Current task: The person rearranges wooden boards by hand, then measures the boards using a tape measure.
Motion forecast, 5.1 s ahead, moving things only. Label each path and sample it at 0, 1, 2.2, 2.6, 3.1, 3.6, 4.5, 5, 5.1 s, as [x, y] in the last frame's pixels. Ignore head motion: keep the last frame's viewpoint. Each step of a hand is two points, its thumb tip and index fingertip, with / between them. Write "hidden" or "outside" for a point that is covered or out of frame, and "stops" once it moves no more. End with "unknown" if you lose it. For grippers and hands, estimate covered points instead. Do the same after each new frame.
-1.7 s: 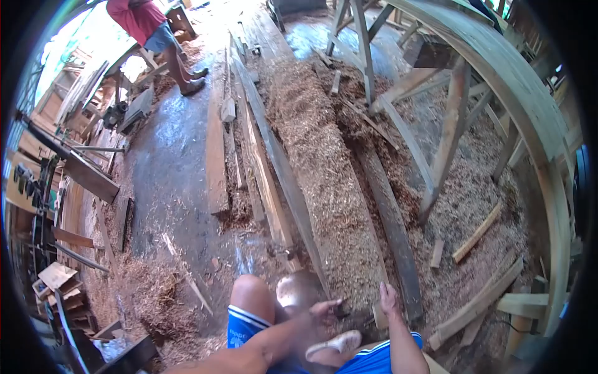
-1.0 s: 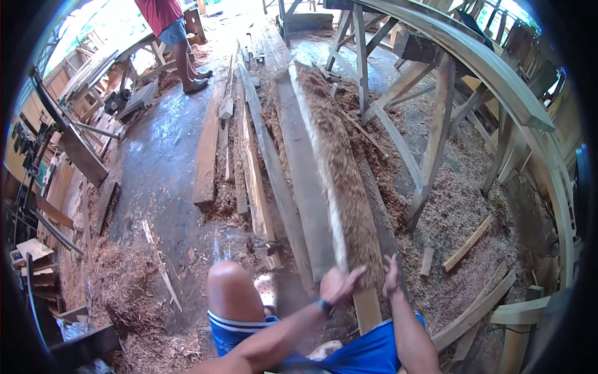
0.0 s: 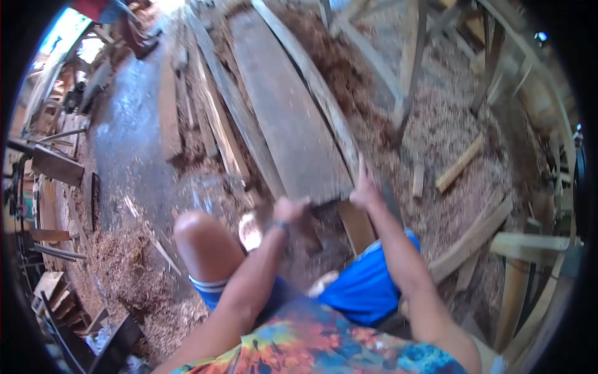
short wide pale grey plank: [314, 75] [340, 112] [336, 73] stops
long wide dark brown plank: [274, 98] [299, 150] [261, 80] [259, 77] [228, 95] [235, 95] [240, 92] [252, 79] [249, 81]
long narrow grey wooden beam: [237, 108] [237, 164] [213, 110] stops
left hand: [309, 200]/[293, 203] [274, 243]/[271, 245] [301, 190]/[306, 193] [303, 186]/[307, 189] [243, 210]/[250, 208] [251, 212]/[257, 211] [264, 205]/[279, 210] [305, 192]/[328, 189] [308, 192]/[329, 188]
right hand: [359, 191]/[364, 152] [365, 186]/[349, 161] [329, 174]/[350, 171] [338, 168]/[350, 178] [285, 197]/[300, 205] [284, 198]/[287, 200] [297, 202]/[325, 201] [308, 206]/[336, 189] [301, 206]/[324, 190]

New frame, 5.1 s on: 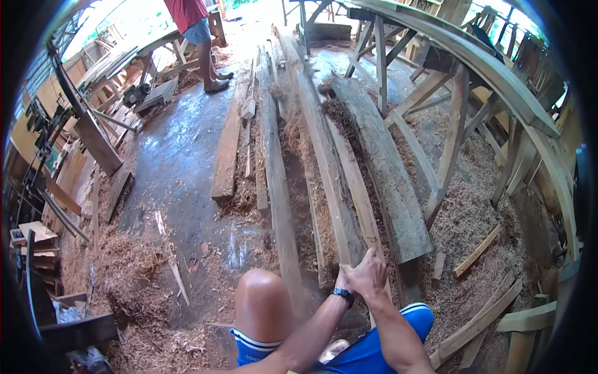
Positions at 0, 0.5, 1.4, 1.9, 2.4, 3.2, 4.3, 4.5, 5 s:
long wide dark brown plank: [324, 151] [340, 152] [350, 155] [348, 156] [350, 154] [343, 150] [331, 133] stops
right hand: [348, 266]/[370, 256] [351, 265]/[370, 256] [350, 266]/[372, 256] [350, 266]/[371, 254] [348, 266]/[374, 247] [374, 245]/[372, 241] stops

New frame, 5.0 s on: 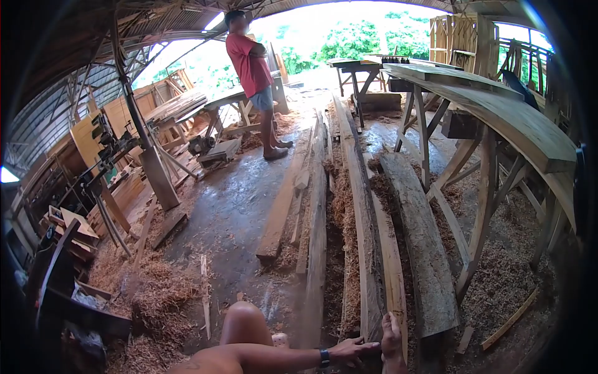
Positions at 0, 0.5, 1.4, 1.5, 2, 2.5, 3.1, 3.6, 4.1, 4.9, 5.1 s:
long wide dark brown plank: [363, 210] [362, 210] [364, 210] [364, 211] [367, 216] [365, 224] [366, 228] [368, 221] [370, 222] [364, 225] [363, 227]
left hand: [366, 348]/[378, 345] [365, 341]/[376, 342] [364, 361]/[376, 343] [366, 357]/[376, 341] [368, 344]/[365, 344] [368, 344]/[362, 324] [373, 343]/[365, 323] [379, 341]/[369, 323] [384, 341]/[370, 321] [383, 345]/[371, 322] [386, 336]/[369, 324]

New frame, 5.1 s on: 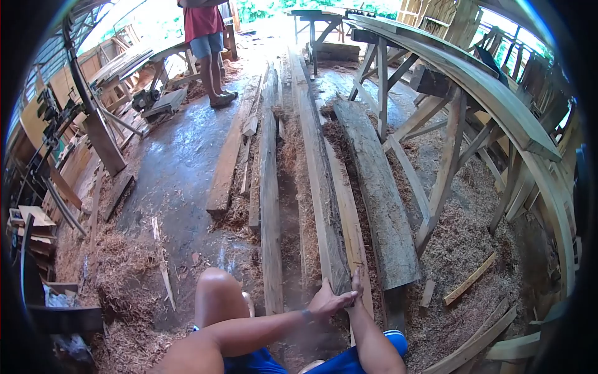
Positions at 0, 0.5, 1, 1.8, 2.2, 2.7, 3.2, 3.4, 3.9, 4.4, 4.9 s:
long wide dark brown plank: [319, 175] [318, 176] [319, 177] [322, 174] [321, 177] [322, 174] [323, 175] [324, 175] [327, 178] [303, 182] [297, 184]
left hand: [353, 293]/[332, 279] [347, 298]/[330, 276] [341, 299]/[330, 275] [351, 300]/[328, 275] [351, 302]/[324, 275] [354, 298]/[327, 273] [353, 296]/[323, 274] [351, 294]/[324, 273] [346, 296]/[336, 274] [308, 287]/[311, 290] [293, 281]/[299, 286]
right hand: [358, 268]/[340, 269] [350, 266]/[331, 272] [346, 266]/[331, 272] [350, 266]/[332, 268] [414, 257]/[394, 250] [381, 258]/[360, 258] [372, 256]/[352, 260] [370, 256]/[350, 259] [363, 253]/[344, 257] [315, 275]/[331, 267] [311, 280]/[326, 265]

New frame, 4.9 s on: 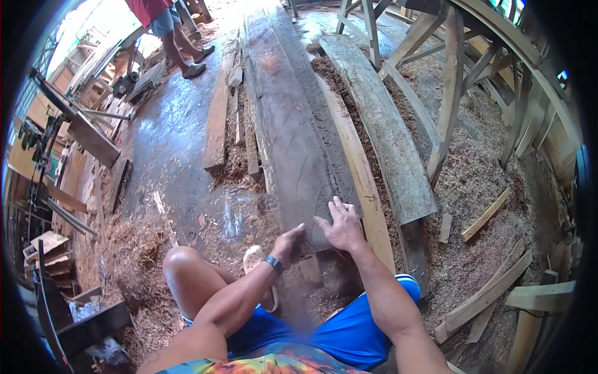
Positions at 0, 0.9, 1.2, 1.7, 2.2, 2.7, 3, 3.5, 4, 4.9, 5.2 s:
long wide dark brown plank: [288, 117] [277, 125] [279, 125] [279, 132] [269, 110] [271, 104] [271, 105] [271, 106] [267, 102] [268, 109] [264, 99]
left hand: [301, 224]/[308, 229] [280, 231]/[282, 233] [256, 169]/[255, 174] [262, 147]/[253, 139] [267, 140]/[254, 137] [281, 138]/[254, 134] [280, 146]/[253, 140] [282, 212]/[252, 211] [290, 254]/[304, 258] [328, 269]/[333, 264] [313, 253]/[315, 252]
right hand: [319, 220]/[334, 201] [320, 229]/[331, 223] [321, 232]/[331, 224] [328, 231]/[335, 217] [322, 234]/[329, 219] [330, 232]/[337, 217] [327, 232]/[335, 217] [330, 219]/[337, 209] [352, 219]/[366, 217] [325, 235]/[320, 236] [325, 230]/[324, 234]

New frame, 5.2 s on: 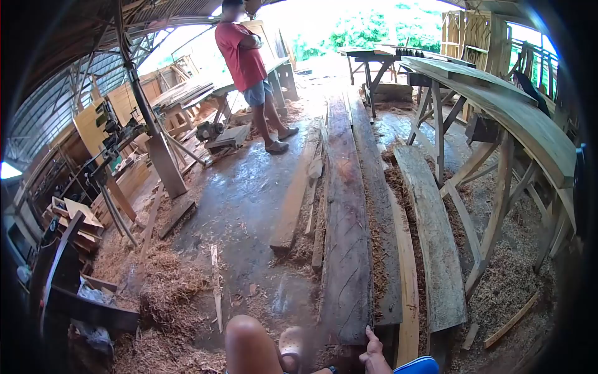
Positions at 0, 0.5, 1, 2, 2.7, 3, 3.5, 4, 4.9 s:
long wide dark brown plank: [347, 208] [347, 210] [355, 217] [356, 217] [355, 208] stops
long narrow grey wooden beam: hidden hidden [323, 226] [318, 215] stops
left hand: [352, 344]/[352, 344] [340, 353]/[331, 356] [317, 349]/[303, 353] [358, 324]/[354, 308] [344, 325]/[345, 309] stops
right hand: [369, 327]/[365, 330] [367, 326]/[366, 331] [384, 324]/[377, 327] [383, 324]/[375, 323] [385, 325]/[379, 325] stops

